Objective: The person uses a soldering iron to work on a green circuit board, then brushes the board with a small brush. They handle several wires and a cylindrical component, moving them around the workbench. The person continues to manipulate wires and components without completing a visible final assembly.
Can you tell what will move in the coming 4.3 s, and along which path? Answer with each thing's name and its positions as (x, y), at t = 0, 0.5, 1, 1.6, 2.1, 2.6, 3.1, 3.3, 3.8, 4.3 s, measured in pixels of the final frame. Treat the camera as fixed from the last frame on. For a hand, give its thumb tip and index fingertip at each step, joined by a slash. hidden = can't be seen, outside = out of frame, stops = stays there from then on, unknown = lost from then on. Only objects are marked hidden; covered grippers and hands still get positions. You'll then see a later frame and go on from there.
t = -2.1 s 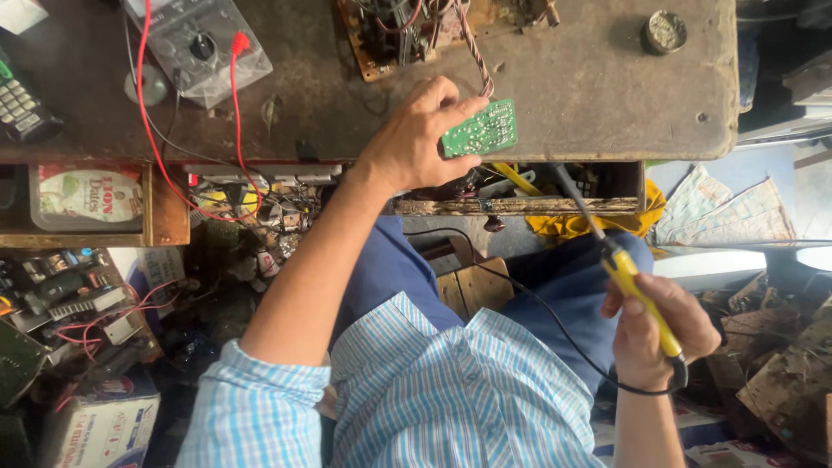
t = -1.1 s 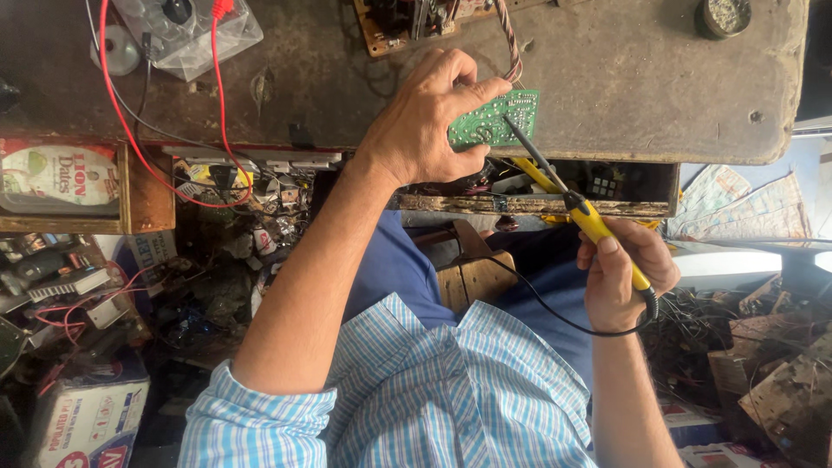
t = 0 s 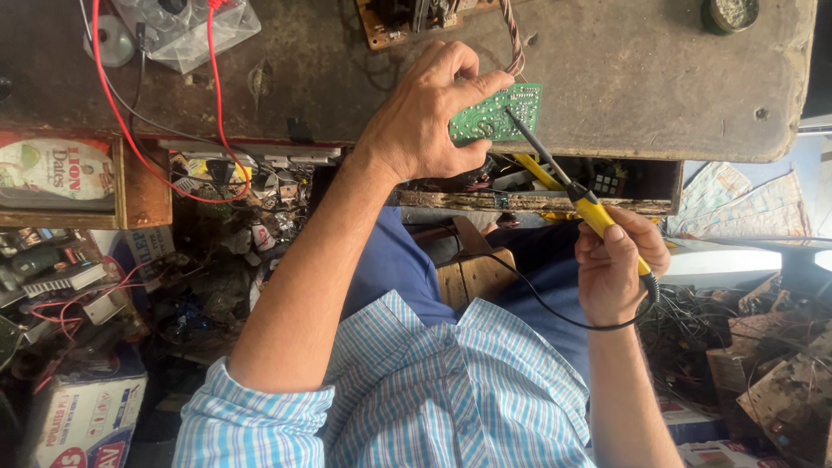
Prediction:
yellow soldering iron: (590, 211) (613, 211) (602, 218) (609, 218) (596, 219) (602, 223) outside (828, 289) hidden hidden
small green circuit board: (498, 113) (504, 117) (511, 119) (511, 117) (509, 103) (513, 107) (529, 121) (534, 129) (541, 134) (543, 123)
wooden drawer full of tools: (538, 186) (538, 186) (538, 186) (538, 186) (538, 186) (538, 186) (538, 186) (538, 186) (596, 205) (576, 189)
left hand: (480, 141)/(511, 79) (487, 141)/(519, 83) (493, 146)/(526, 88) (495, 143)/(526, 84) (492, 133)/(524, 71) (498, 134)/(529, 74) (517, 149)/(542, 91) (520, 158)/(544, 101) (529, 162)/(551, 103) (531, 155)/(553, 94)
right hand: (618, 228)/(615, 212) (644, 232)/(635, 220) (630, 240)/(627, 222) (638, 242)/(633, 224) (606, 236)/(616, 225) (615, 244)/(628, 234) outside (804, 316)/outside (550, 212)/(553, 200) (521, 189)/(522, 187)

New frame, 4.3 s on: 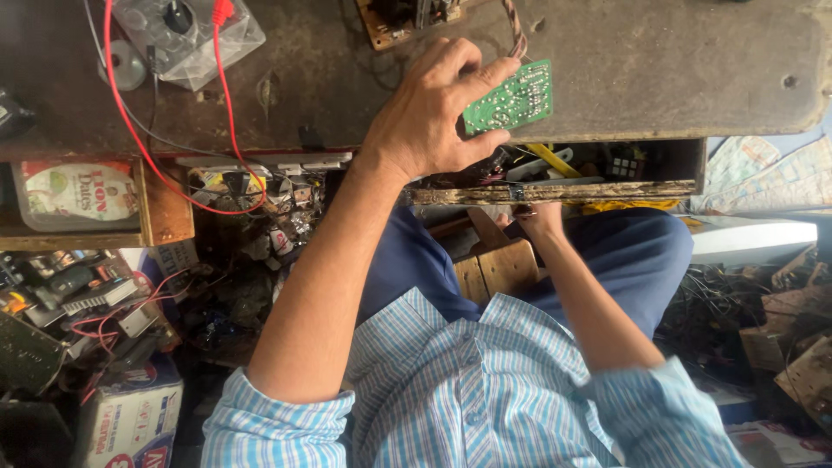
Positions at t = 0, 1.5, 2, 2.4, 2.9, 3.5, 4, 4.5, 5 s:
small green circuit board: (510, 99) (519, 132) (521, 130) (521, 123) (514, 124) (517, 126) (516, 129) stops
wooden drawer full of tools: (553, 173) (545, 232) stops
yellow toothbrush: (553, 160) (561, 268) (598, 145) (552, 149) (559, 143) (514, 169) (534, 161) (563, 149) (563, 144)
left hand: (500, 137)/(516, 63) (508, 164)/(516, 98) (515, 161)/(511, 108) (512, 155)/(511, 102) (507, 153)/(507, 105) (507, 156)/(508, 107) (504, 157)/(504, 112) (507, 157)/(500, 116) (507, 156)/(497, 116)
right hand: (504, 175)/(505, 173) (592, 285)/(601, 270) (606, 198)/(615, 166) (560, 202)/(567, 175) (564, 199)/(565, 175) (537, 211)/(536, 188) (549, 209)/(545, 191) (557, 196)/(564, 173) (564, 198)/(567, 175)

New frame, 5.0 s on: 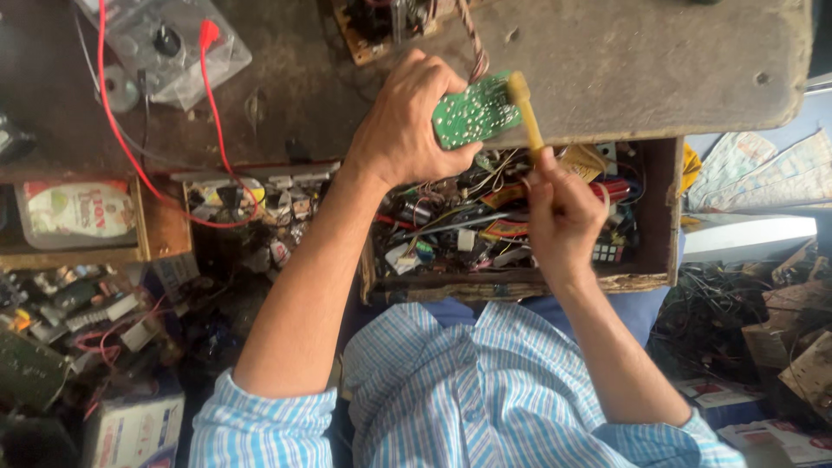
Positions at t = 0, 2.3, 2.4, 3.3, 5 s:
small green circuit board: (477, 110) hidden (486, 121) (488, 113) (487, 127)
yellow toothbrush: (530, 121) (518, 270) (518, 270) (518, 270) (506, 283)
metal tweezers: hidden (520, 256) (531, 251) (523, 129) (512, 254)
right hand: (538, 181)/(539, 155) (541, 256)/(547, 241) (571, 246)/(575, 234) (535, 139)/(531, 124) (507, 305)/(523, 275)

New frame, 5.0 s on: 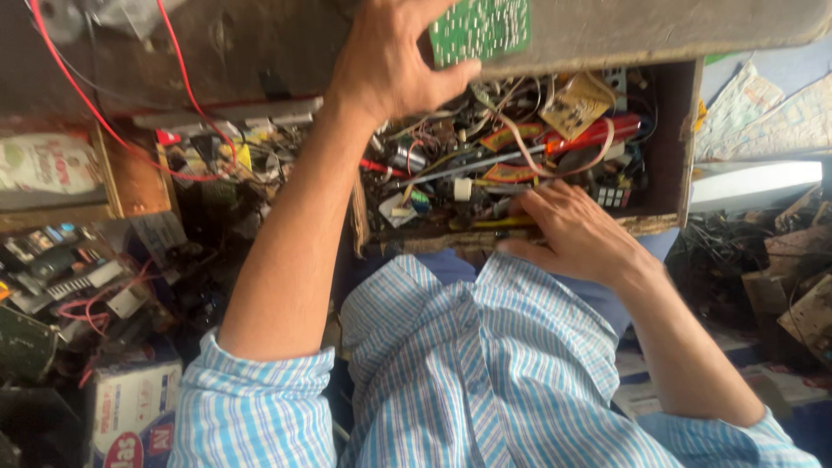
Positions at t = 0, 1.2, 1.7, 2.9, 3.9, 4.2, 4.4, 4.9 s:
small green circuit board: (480, 29) (484, 28) (483, 28) (463, 55) (478, 65) (484, 65) stops
yellow toothbrush: (504, 222) (474, 77) (474, 78) (507, 86) (533, 95) (495, 99) (531, 81) (545, 71)
left hand: (465, 66)/(463, 1) (474, 70)/(466, 0) (472, 68)/outside (461, 98)/(451, 25) (472, 103)/(472, 38) stops
right hand: (505, 248)/(523, 215) (504, 127)/(504, 101) (503, 130)/(502, 99) (515, 134)/(516, 140) (534, 150)/(542, 123) (516, 145)/(518, 136) (535, 138)/(540, 119) (547, 127)/(545, 131)

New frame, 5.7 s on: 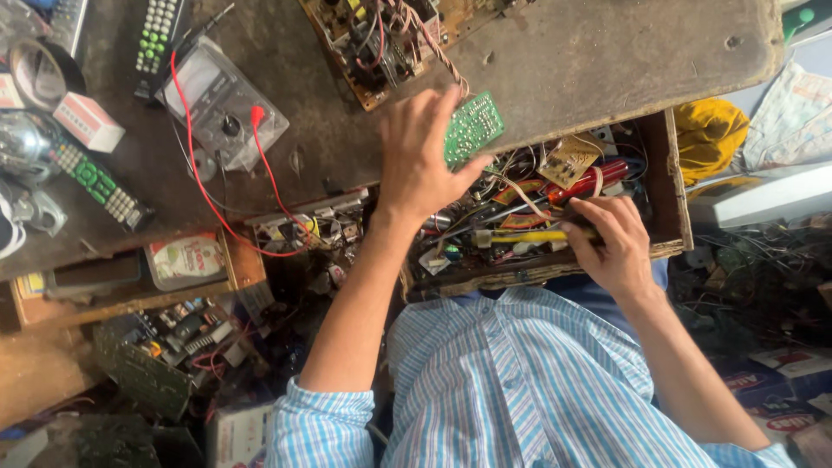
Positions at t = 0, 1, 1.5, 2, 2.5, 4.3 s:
small green circuit board: (472, 129) (490, 166) (497, 181) (482, 181) (480, 122) (513, 107)
yellow toothbrush: (528, 237) (536, 256) stops
large brown circuit board: (403, 34) (403, 34) (403, 34) (403, 34) (403, 34) (400, 8)
left hand: (485, 161)/(454, 95) (473, 203)/(450, 150) (488, 215)/(451, 170) (490, 214)/(454, 152) (444, 166)/(400, 132) (395, 111)/(343, 84)
right hand: (567, 224)/(575, 200) (533, 214)/(567, 135) (525, 215)/(524, 162) (510, 217)/(540, 152) (518, 109)/(507, 90) outside

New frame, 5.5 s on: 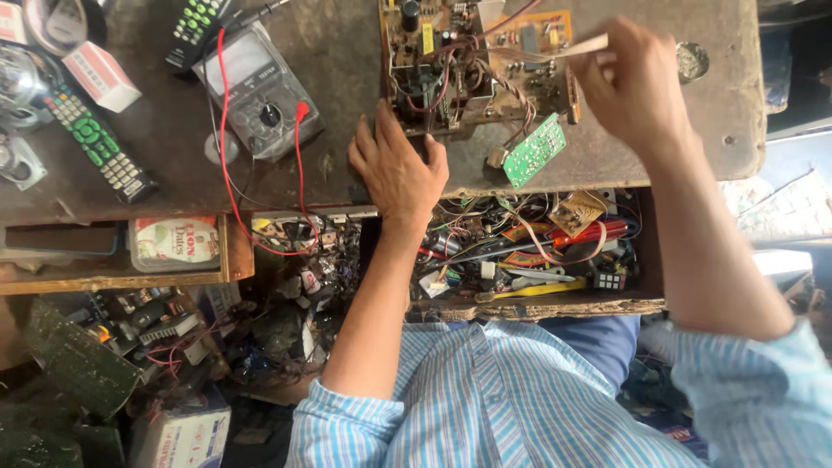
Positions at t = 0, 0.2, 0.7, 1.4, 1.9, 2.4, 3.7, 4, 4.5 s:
small green circuit board: (534, 151) (534, 151) (535, 166) (508, 133) (661, 142) (498, 225) (512, 227) stops
large brown circuit board: (478, 65) (514, 114) stops
pink ribbon cable with white connector: (559, 53) (592, 96) (582, 190) hidden hidden (642, 223) stops
twisted wire bundle: (517, 97) (517, 97) (517, 97) (517, 97) (517, 97) (479, 127) (489, 132) stops
left hand: (428, 140)/(382, 104) (442, 151)/(412, 124) (528, 200)/(515, 157) (496, 199)/(485, 133) (526, 100)/(518, 82) (491, 139)/(474, 109) (492, 136)/(494, 137) (491, 138)/(494, 137) (493, 143)/(492, 138)
right hand: (580, 52)/(583, 59) (601, 143)/(605, 139) (616, 223)/(617, 204) (656, 99)/(780, 30) (665, 169)/(715, 115) (529, 253)/(535, 225) (520, 81)/(501, 76) (512, 147)/(508, 153) (499, 153)/(493, 162)

